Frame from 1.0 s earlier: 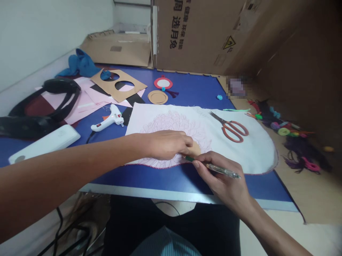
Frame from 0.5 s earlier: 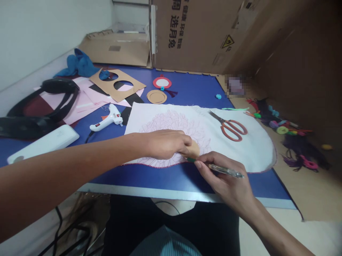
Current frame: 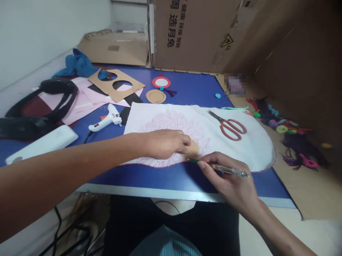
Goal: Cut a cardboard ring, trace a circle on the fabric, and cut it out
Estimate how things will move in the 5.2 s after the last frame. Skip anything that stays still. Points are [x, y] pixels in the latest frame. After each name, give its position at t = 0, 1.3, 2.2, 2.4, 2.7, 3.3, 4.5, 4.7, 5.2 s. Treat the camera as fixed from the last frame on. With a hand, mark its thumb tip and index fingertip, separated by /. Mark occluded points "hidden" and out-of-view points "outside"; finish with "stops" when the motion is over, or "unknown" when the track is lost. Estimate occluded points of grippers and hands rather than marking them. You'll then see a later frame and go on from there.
clear pen with green grip: [218, 167] [238, 142] [208, 121] [191, 126] [189, 127] [188, 127] [191, 125] stops
left hand: [174, 149]/[186, 161] [177, 155]/[187, 158] [204, 178]/[192, 159] [206, 180]/[194, 163] [206, 180]/[192, 161] [203, 179]/[191, 158] stops
right hand: [200, 163]/[201, 167] [228, 141]/[219, 139] [195, 126]/[198, 134] [181, 131]/[185, 136] [180, 132]/[184, 137] [179, 132]/[183, 137] [180, 129]/[186, 134] stops

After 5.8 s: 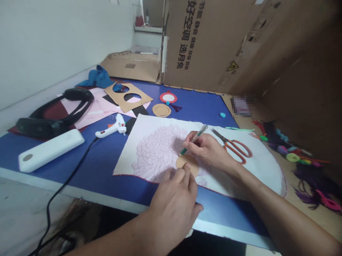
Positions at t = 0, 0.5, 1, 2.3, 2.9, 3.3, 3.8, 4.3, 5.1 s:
clear pen with green grip: [193, 141] [191, 142] [194, 140] [199, 140] [197, 141] [203, 139] [191, 149] [189, 150] [190, 146]
right hand: [183, 143]/[189, 150] [181, 144]/[186, 151] [185, 142]/[189, 148] [190, 142]/[198, 154] [187, 143]/[197, 155] [192, 141]/[197, 147] [180, 152]/[184, 157] [179, 153]/[183, 159] [180, 148]/[184, 153]

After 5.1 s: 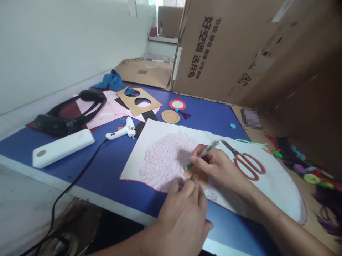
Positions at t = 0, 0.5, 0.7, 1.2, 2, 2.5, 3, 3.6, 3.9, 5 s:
clear pen with green grip: [201, 156] [213, 148] [217, 146] [289, 172] [209, 209] [209, 206] [211, 206] [211, 204] [212, 204] [215, 207]
left hand: [214, 222]/[202, 186] [214, 214]/[201, 188] [212, 206]/[201, 195] [187, 184]/[194, 185] [188, 182]/[197, 194] [186, 188]/[196, 198] [189, 188]/[196, 196] [190, 189]/[199, 193] stops
right hand: [190, 156]/[194, 163] [202, 148]/[205, 155] [205, 145]/[208, 152] [255, 165]/[257, 178] [199, 203]/[196, 199] [197, 198]/[195, 194] [198, 198]/[195, 195] [197, 195]/[195, 192] [198, 195]/[195, 192] [199, 197]/[198, 195]

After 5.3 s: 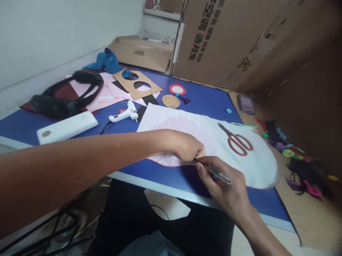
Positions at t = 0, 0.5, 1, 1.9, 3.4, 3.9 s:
clear pen with green grip: [211, 171] [210, 169] [211, 170] [210, 169] [217, 176] [215, 175]
right hand: [199, 166]/[198, 164] [198, 164]/[196, 162] [198, 165]/[197, 164] [197, 165]/[196, 163] [204, 171]/[203, 170] [204, 172]/[203, 171]

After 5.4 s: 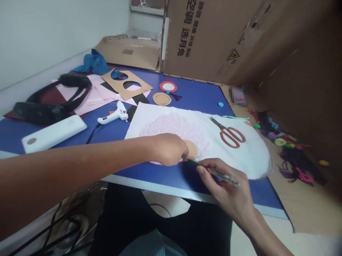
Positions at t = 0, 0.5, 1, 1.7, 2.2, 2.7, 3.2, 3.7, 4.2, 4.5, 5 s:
clear pen with green grip: [211, 171] [217, 171] [222, 167] [219, 164] [230, 153] [211, 135] [213, 137] [219, 146] [226, 160] [219, 159] [224, 152]
right hand: [201, 168]/[200, 168] [206, 166]/[206, 169] [211, 163]/[211, 167] [207, 160]/[208, 166] [219, 150]/[218, 154] [201, 135]/[201, 139] [203, 136]/[203, 142] [210, 144]/[209, 149] [213, 156]/[213, 164] [207, 156]/[207, 163] [212, 149]/[213, 155]

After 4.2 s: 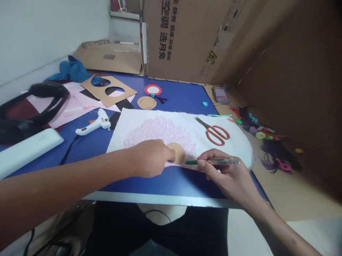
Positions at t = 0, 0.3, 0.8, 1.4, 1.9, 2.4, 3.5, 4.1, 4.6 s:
clear pen with green grip: [211, 162] [204, 162] [209, 154] [202, 146] [203, 148] [207, 158] [209, 156] [207, 133] [182, 129]
left hand: [160, 166]/[169, 169] [162, 167]/[172, 168] [158, 165]/[167, 169] [159, 165]/[168, 169] [158, 166]/[168, 169] [158, 165]/[169, 169] [159, 167]/[168, 169] [159, 167]/[170, 169] [156, 167]/[162, 171]
right hand: [198, 160]/[200, 167] [193, 160]/[194, 166] [196, 152]/[199, 158] [193, 146]/[193, 149] [194, 148]/[194, 152] [198, 157]/[197, 159] [197, 155]/[199, 162] [195, 134]/[200, 144] [175, 130]/[177, 137]

